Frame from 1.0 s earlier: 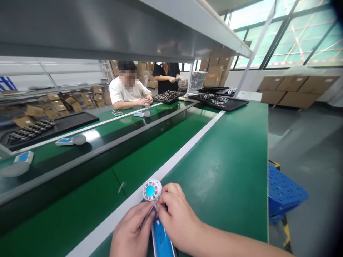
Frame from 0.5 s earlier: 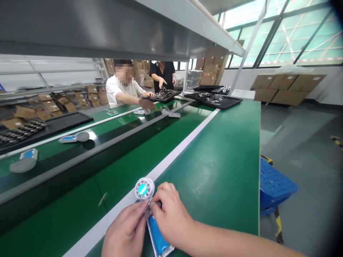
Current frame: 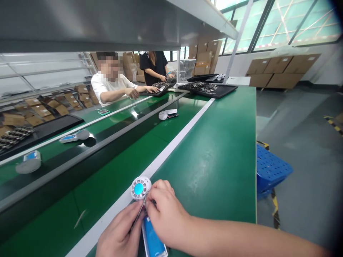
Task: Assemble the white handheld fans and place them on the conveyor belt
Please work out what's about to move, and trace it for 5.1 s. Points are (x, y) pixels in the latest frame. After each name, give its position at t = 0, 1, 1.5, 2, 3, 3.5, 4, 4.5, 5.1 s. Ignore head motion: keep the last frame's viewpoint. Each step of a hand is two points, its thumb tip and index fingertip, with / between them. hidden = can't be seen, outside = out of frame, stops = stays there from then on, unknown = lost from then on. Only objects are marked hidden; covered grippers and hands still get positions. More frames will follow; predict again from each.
white handheld fan with blue battery: (148, 216) (35, 253) outside outside outside outside outside outside hidden
white handheld fan with blue battery: (168, 114) (168, 114) (146, 126) (126, 137) outside outside (100, 241) (126, 226) (135, 225)
right hand: (150, 201)/(149, 209) (151, 189)/(147, 183) (151, 126)/(151, 121) (136, 136)/(136, 131) (148, 189)/(145, 193) (144, 191)/(144, 199) (147, 205)/(145, 211) (146, 200)/(146, 209) (145, 203)/(144, 211)

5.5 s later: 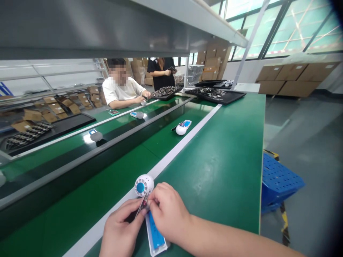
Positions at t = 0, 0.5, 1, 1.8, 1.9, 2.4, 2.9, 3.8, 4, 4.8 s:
white handheld fan with blue battery: (183, 128) (183, 128) (143, 146) (108, 250) (101, 256) outside (95, 251) (122, 218) (115, 226) (147, 209)
left hand: (148, 209)/(150, 204) (110, 195)/(100, 186) (129, 197)/(127, 180) (146, 208)/(154, 203) (142, 206)/(150, 198) (143, 196)/(150, 204) (143, 205)/(150, 194) (146, 203)/(151, 194) (147, 205)/(152, 195) (153, 217)/(157, 201)
right hand: (153, 200)/(152, 206) (165, 150)/(168, 140) (159, 143)/(163, 138) (178, 194)/(174, 193) (173, 204)/(165, 201) (172, 202)/(164, 208) (162, 194)/(163, 200) (164, 205)/(163, 208) (161, 203)/(161, 210) (162, 205)/(163, 211)

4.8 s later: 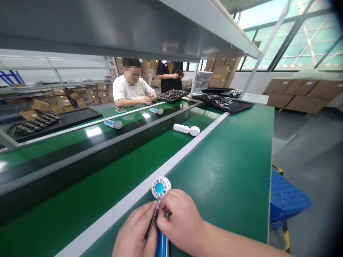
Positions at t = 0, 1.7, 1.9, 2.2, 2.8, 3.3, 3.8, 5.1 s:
white handheld fan with blue battery: (162, 214) outside outside outside outside outside outside hidden
white handheld fan with blue battery: (186, 130) (167, 143) (165, 171) (182, 202) (176, 206) (173, 213) (173, 212) (160, 225)
right hand: (166, 209)/(166, 217) (172, 143)/(174, 140) (174, 168)/(169, 159) (190, 186)/(182, 179) (181, 187)/(181, 191) (174, 191)/(174, 197) (175, 189)/(176, 194) (164, 207)/(166, 214)

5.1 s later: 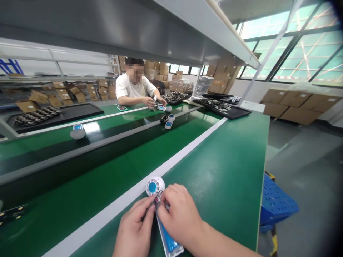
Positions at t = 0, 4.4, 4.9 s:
white handheld fan with blue battery: (163, 216) outside outside
white handheld fan with blue battery: (169, 121) (166, 207) (159, 219)
left hand: (153, 206)/(158, 198) (155, 208)/(153, 186) (155, 204)/(152, 196)

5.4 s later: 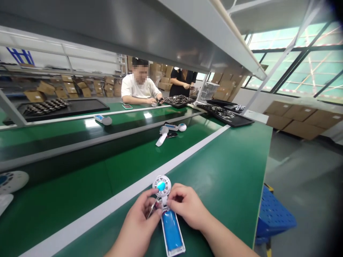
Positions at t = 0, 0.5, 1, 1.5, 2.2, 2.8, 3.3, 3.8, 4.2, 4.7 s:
white handheld fan with blue battery: (168, 213) (176, 211) (181, 211) (184, 209) (185, 209) (191, 208) (192, 208) (192, 212) (168, 213) (127, 153)
white handheld fan with blue battery: (162, 136) (162, 136) (162, 136) (162, 136) (162, 136) (162, 136) (162, 136) (162, 136) (162, 136) outside
left hand: (161, 206)/(159, 191) (159, 207)/(161, 202) (159, 210)/(163, 201) (159, 208)/(163, 198) (156, 214)/(163, 198) (159, 215)/(163, 200) (159, 217)/(166, 199) (160, 220)/(172, 202) (119, 190)/(120, 168) (28, 236)/(34, 236)
right hand: (168, 202)/(168, 205) (167, 208)/(165, 210) (168, 208)/(166, 213) (166, 207)/(163, 210) (169, 207)/(169, 213) (168, 208)/(168, 217) (169, 210)/(168, 217) (165, 211)/(166, 219) (165, 192)/(163, 198) (120, 178)/(117, 179)

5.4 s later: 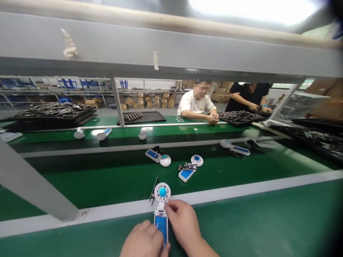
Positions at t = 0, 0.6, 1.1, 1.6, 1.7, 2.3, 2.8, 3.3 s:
white handheld fan with blue battery: (161, 213) (163, 219) (158, 220) (159, 221) (159, 220) (165, 206) (165, 177) (165, 177)
white handheld fan with blue battery: (159, 158) (159, 158) (159, 158) (159, 158) (159, 158) (159, 158) (119, 165) (158, 218)
right hand: (169, 205)/(166, 209) (166, 211)/(164, 214) (165, 214)/(164, 218) (165, 215)/(165, 221) (165, 214)/(165, 221) (171, 192)/(171, 201) unknown

